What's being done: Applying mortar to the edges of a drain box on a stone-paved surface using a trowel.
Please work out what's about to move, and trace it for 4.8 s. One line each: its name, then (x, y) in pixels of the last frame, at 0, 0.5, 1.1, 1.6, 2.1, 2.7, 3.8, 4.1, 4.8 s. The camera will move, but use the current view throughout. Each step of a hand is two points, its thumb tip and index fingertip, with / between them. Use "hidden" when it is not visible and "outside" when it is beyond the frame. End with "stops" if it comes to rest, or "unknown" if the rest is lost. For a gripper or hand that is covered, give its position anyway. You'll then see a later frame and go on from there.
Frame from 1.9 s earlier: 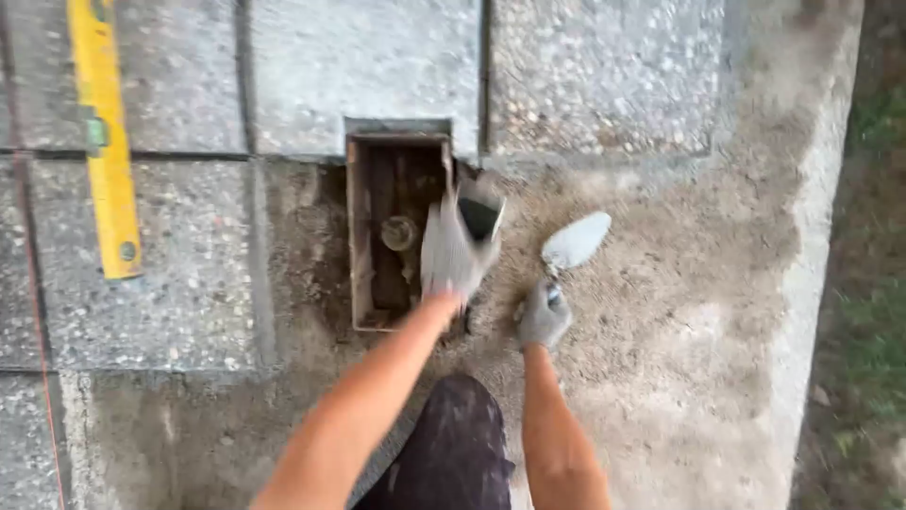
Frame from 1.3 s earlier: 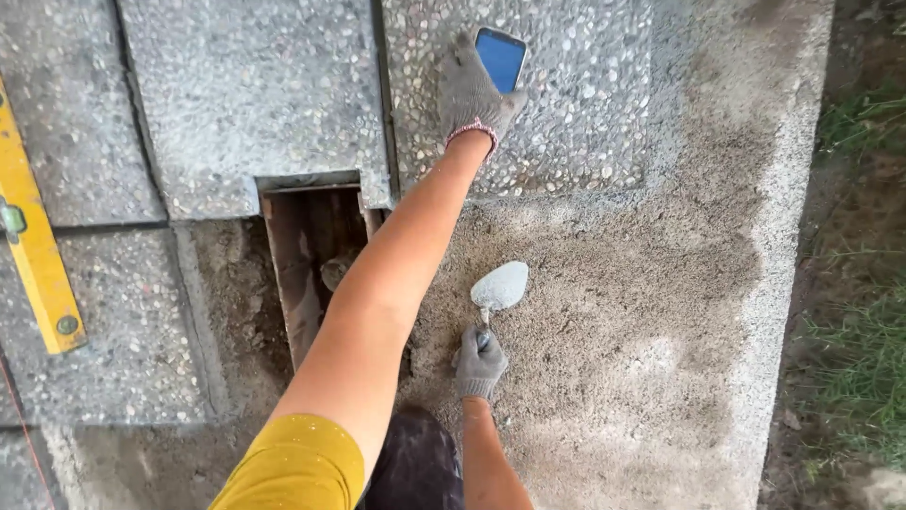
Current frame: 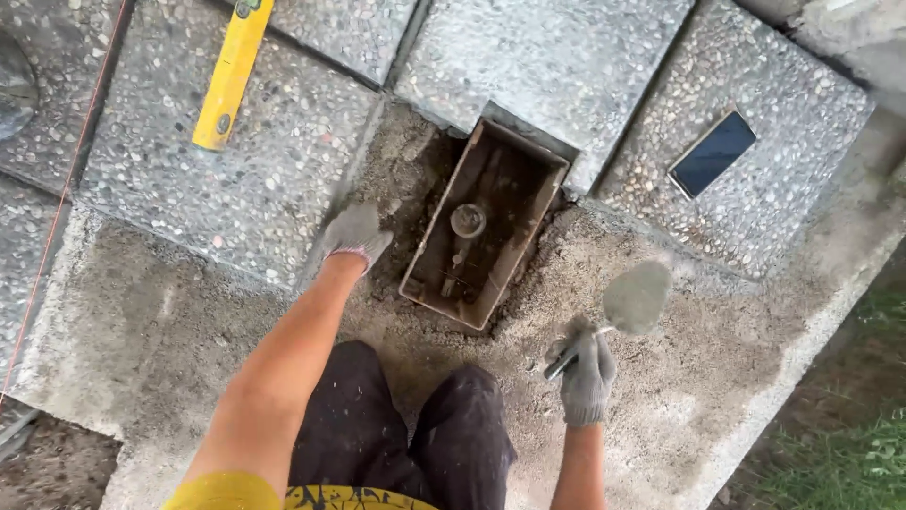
pointed metal trowel: (633, 300) (544, 139) (534, 124) (542, 126) (551, 127) (546, 143) (522, 115) (533, 121) (548, 133)
left hand: (389, 238)/(372, 231) (396, 183)/(389, 176) (381, 173)/(382, 173) (380, 170)/(380, 167) (382, 166)/(382, 163) (388, 171)/(386, 172) (380, 172)/(380, 170) stops
right hand: (584, 332)/(572, 319) (541, 190)/(553, 209) (534, 169)/(544, 194) (548, 175)/(556, 195) (553, 178)/(572, 198) (550, 195)/(563, 210) (518, 160)/(528, 182) (528, 167)/(541, 192) (548, 178)/(556, 198)

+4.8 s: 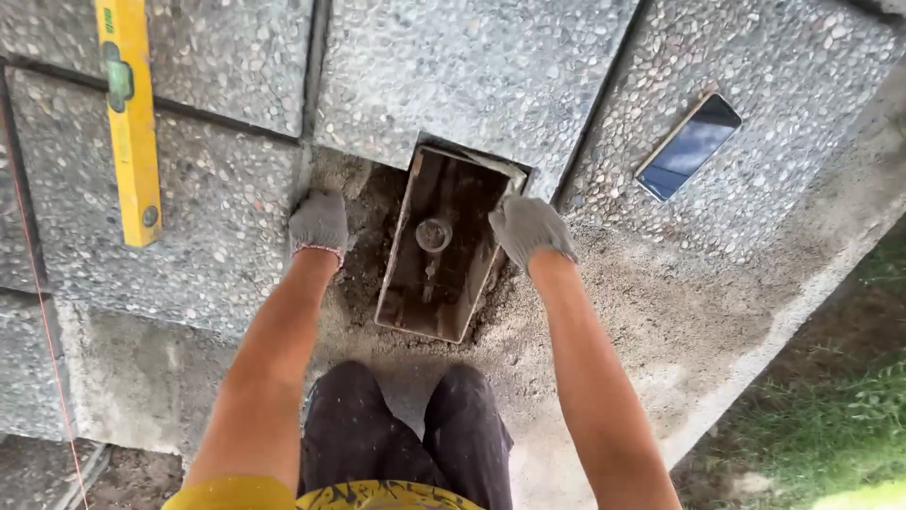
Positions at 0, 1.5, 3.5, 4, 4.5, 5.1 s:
pointed metal trowel: (493, 164) (466, 353) hidden (507, 476) outside outside
left hand: (326, 217)/(330, 215) (197, 430)/(210, 432) outside unknown
right hand: (497, 220)/(510, 235) (435, 370)/(447, 381) unknown

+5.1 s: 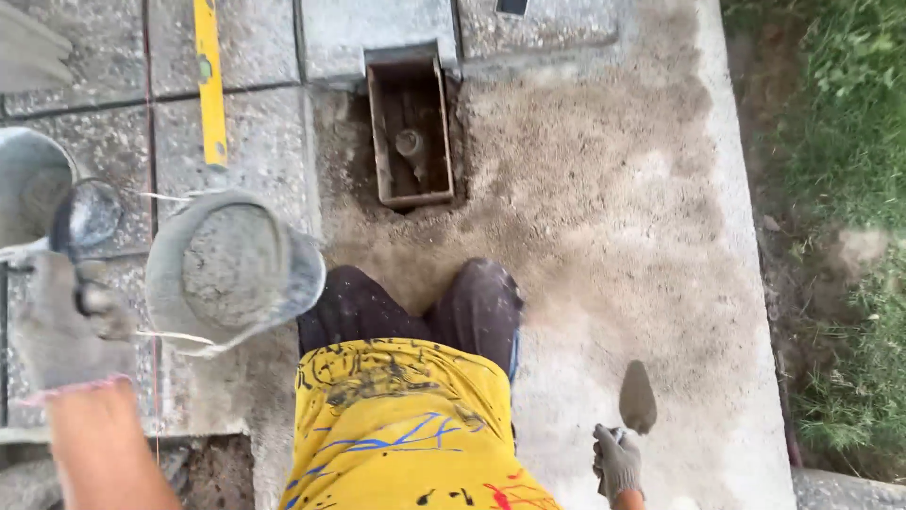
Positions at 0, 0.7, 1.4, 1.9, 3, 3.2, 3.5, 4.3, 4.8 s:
pointed metal trowel: (637, 401) (591, 296) (470, 271) (544, 295) (322, 248) (265, 261) (266, 285) (252, 302) (251, 184)
small mortar bucket with wire handle: (231, 272) (205, 293) (237, 307) (251, 287) (287, 287) (238, 297) (236, 292) (232, 274) (236, 268)
left hand: (64, 252)/(84, 271) (154, 323)/(167, 345) (145, 313)/(166, 324) (155, 304)/(180, 297) (226, 318)/(217, 321) (173, 317)/(180, 323) (169, 317)/(182, 317) (158, 299)/(174, 301) (154, 290)/(166, 293)
right hand: (597, 423)/(599, 437) (579, 344)/(587, 352) (476, 298)/(477, 322) (552, 324)/(552, 348) (351, 257)/(371, 259) (278, 285)/(306, 282) (281, 300)/(305, 299) (274, 304)/(291, 313) (269, 216)/(266, 223)

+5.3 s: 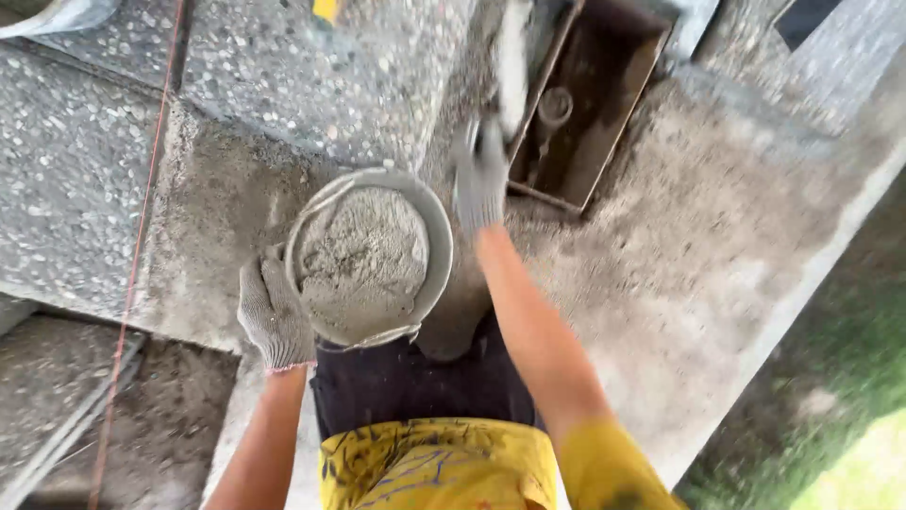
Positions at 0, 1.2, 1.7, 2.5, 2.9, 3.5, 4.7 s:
pointed metal trowel: (510, 71) (355, 306) (488, 175) (433, 199) (384, 300) (446, 253) (379, 299)
small mortar bucket with wire handle: (368, 258) (359, 262) (366, 260) (360, 283) (362, 268) (365, 263) (367, 278)
left hand: (265, 261)/(265, 258) (267, 269)/(273, 264) (258, 268)/(265, 260) (290, 281)/(294, 275) (287, 275)/(284, 263) (269, 276)/(270, 265) (322, 280)/(297, 262)
right hand: (457, 125)/(490, 115) (392, 331)/(405, 333) (467, 249)/(462, 257) (466, 235)/(488, 248) (407, 315)/(432, 323) (475, 311)/(466, 333) (400, 298)/(427, 302)

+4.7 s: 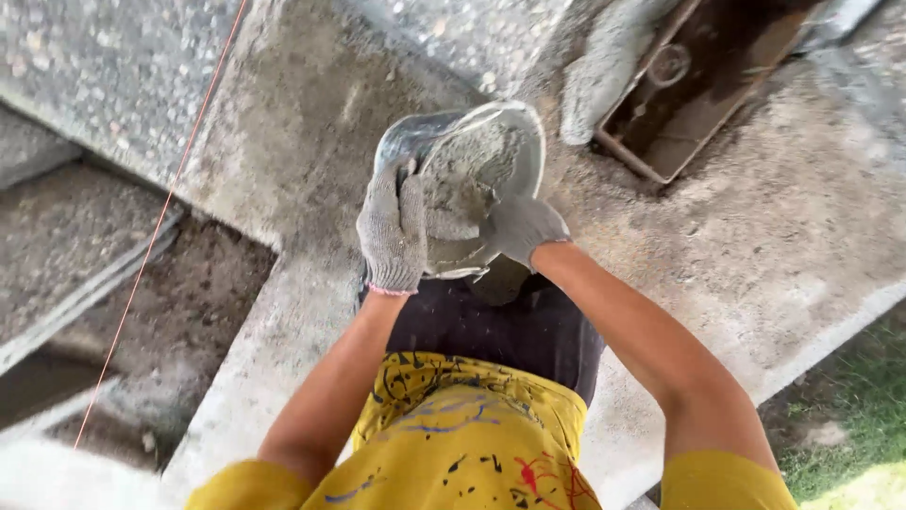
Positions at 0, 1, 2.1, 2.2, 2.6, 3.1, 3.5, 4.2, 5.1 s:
pointed metal trowel: (456, 221) (577, 177) (466, 228) (455, 229) (469, 208) (676, 29) (689, 38) (487, 194) (490, 204)
small mortar bucket with wire handle: (462, 190) (435, 187) (469, 193) (470, 185) (478, 167) (468, 167) (457, 174) (465, 196) (473, 175)
left hand: (417, 180)/(392, 156) (329, 174)/(333, 173) (407, 186)/(401, 169) (398, 186)/(397, 174) (388, 143)/(389, 137) (378, 143)/(380, 141) (382, 168)/(382, 161) (420, 186)/(410, 166) (387, 168)/(385, 162)
right hand: (480, 223)/(502, 235) (607, 242)/(587, 240) (493, 249)/(501, 227) (474, 245)/(497, 260) (490, 252)/(524, 270) (631, 113)/(628, 100) (617, 109)/(629, 111) (533, 236)/(544, 247) (527, 252)/(553, 266)

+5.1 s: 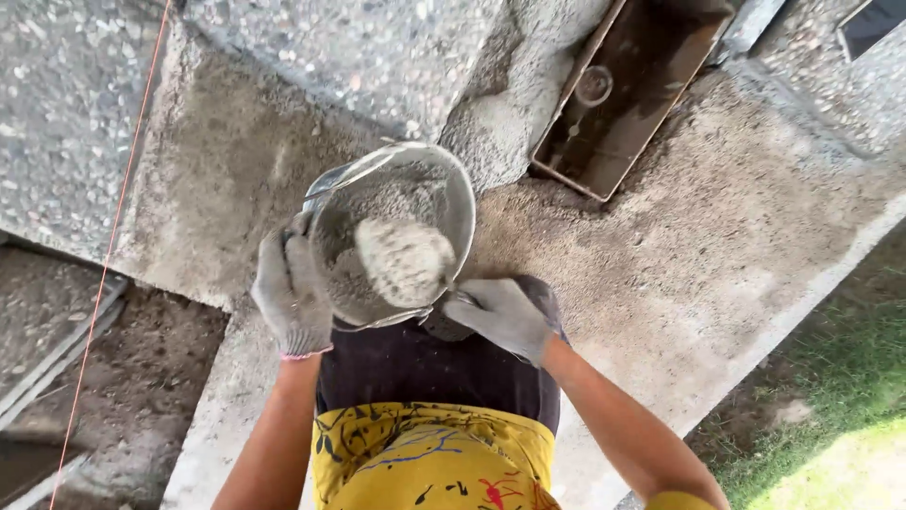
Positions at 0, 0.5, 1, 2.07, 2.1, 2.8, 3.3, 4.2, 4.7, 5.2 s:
pointed metal trowel: (406, 264) (505, 84) (456, 214) (445, 241) (459, 231) (606, 241) (467, 259) (409, 278) (379, 270) (566, 55)
small mortar bucket with wire handle: (389, 234) (376, 249) (373, 281) (354, 244) (350, 245) (365, 268) (386, 273) (393, 269) (379, 231) (371, 230)
left hand: (297, 241)/(297, 233) (291, 245)/(295, 234) (346, 268)/(335, 249) (244, 236)/(253, 229) (237, 236)/(248, 228) (274, 256)/(277, 250) (349, 253)/(341, 232) (355, 275)/(361, 262) (270, 214)/(273, 205) (259, 212)/(263, 203)
right hand: (447, 308)/(474, 319) (476, 149)/(481, 143) (449, 281)/(463, 280) (485, 296)/(479, 312) (498, 291)/(487, 306) (525, 228)/(521, 236) (484, 323)/(501, 327) (415, 300)/(426, 290) (411, 317)/(441, 327) (520, 125)/(507, 133)

